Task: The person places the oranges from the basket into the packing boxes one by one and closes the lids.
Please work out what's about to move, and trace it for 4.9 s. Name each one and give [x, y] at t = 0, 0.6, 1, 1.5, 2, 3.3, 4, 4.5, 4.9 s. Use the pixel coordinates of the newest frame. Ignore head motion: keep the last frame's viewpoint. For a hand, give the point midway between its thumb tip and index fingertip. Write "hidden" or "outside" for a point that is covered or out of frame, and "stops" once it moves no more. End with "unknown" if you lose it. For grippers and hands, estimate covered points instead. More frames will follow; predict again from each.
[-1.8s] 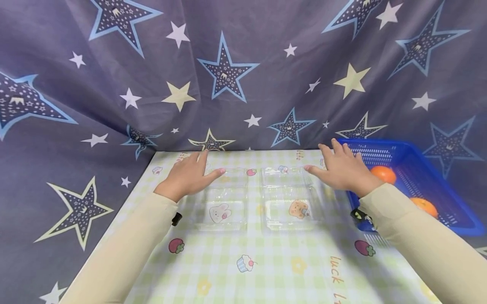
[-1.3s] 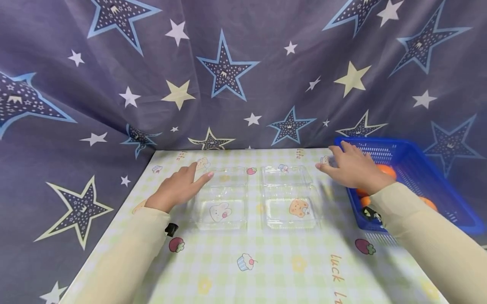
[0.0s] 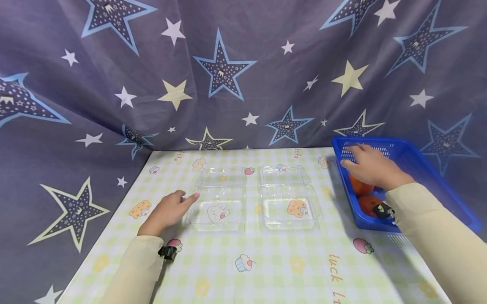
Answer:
orange: [362, 184] [362, 184] [362, 184] [362, 184] [359, 179] [360, 176] [361, 170] [359, 166] [353, 166]
left hand: [187, 193] [186, 201] [187, 202] [185, 204] [185, 203] [185, 207] stops
right hand: [335, 154] [342, 159] [343, 168] [343, 175] [344, 178] [345, 176] [347, 170] [345, 163] [339, 162]

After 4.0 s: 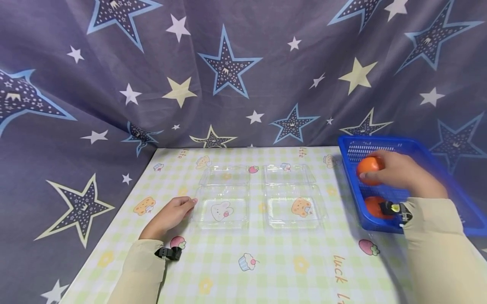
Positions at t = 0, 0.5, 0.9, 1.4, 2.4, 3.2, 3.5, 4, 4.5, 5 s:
orange: [370, 171] [368, 167] [362, 167] [336, 168] [291, 185] [255, 186] [247, 186] [235, 188] [228, 196] [222, 204]
right hand: [353, 170] [352, 163] [346, 162] [323, 164] [278, 185] [244, 185] [238, 184] [226, 188] [220, 195] [215, 202]

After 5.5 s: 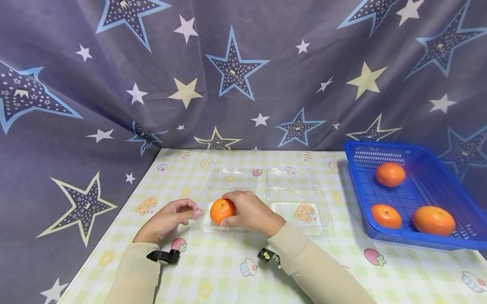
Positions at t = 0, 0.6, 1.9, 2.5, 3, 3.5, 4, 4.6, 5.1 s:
right hand: [216, 210] [215, 210] [216, 208] [217, 207] [223, 203] [233, 192] [253, 180] [277, 172] [294, 163]

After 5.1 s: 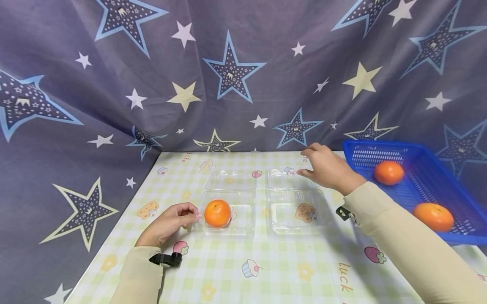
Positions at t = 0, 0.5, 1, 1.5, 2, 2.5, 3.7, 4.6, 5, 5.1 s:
orange: [389, 173] [389, 173] [389, 173] hidden hidden hidden [394, 175] [393, 184] [395, 182] [394, 179]
right hand: [293, 163] [309, 160] [322, 156] [337, 154] [348, 156] [356, 160] [377, 175] [373, 192] [375, 185] [377, 181]

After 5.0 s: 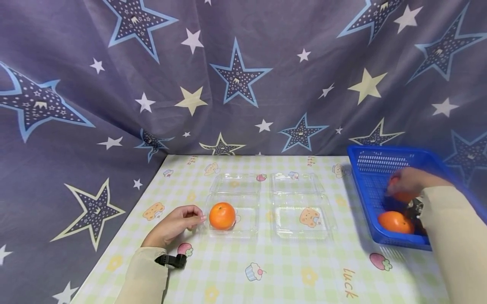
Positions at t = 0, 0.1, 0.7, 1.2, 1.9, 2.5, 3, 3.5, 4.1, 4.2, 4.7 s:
orange: [400, 187] [400, 184] [397, 176] [396, 170] [396, 163] [394, 159] [374, 157] [360, 158] [333, 166] [328, 168] [306, 176]
right hand: [380, 190] [382, 186] [382, 178] [379, 170] [382, 156] [377, 153] [365, 148] [349, 150] [321, 164] [315, 167] [294, 176]

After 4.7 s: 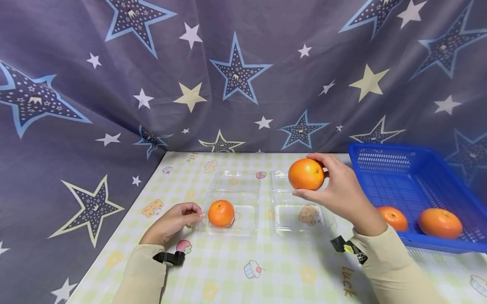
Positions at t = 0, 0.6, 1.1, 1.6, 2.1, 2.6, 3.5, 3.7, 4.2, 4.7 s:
orange: [306, 175] [288, 177] [274, 186] [263, 194] [255, 201] [249, 206] [243, 210] stops
right hand: [294, 175] [276, 177] [263, 186] [253, 195] [246, 202] [242, 207] [235, 210] stops

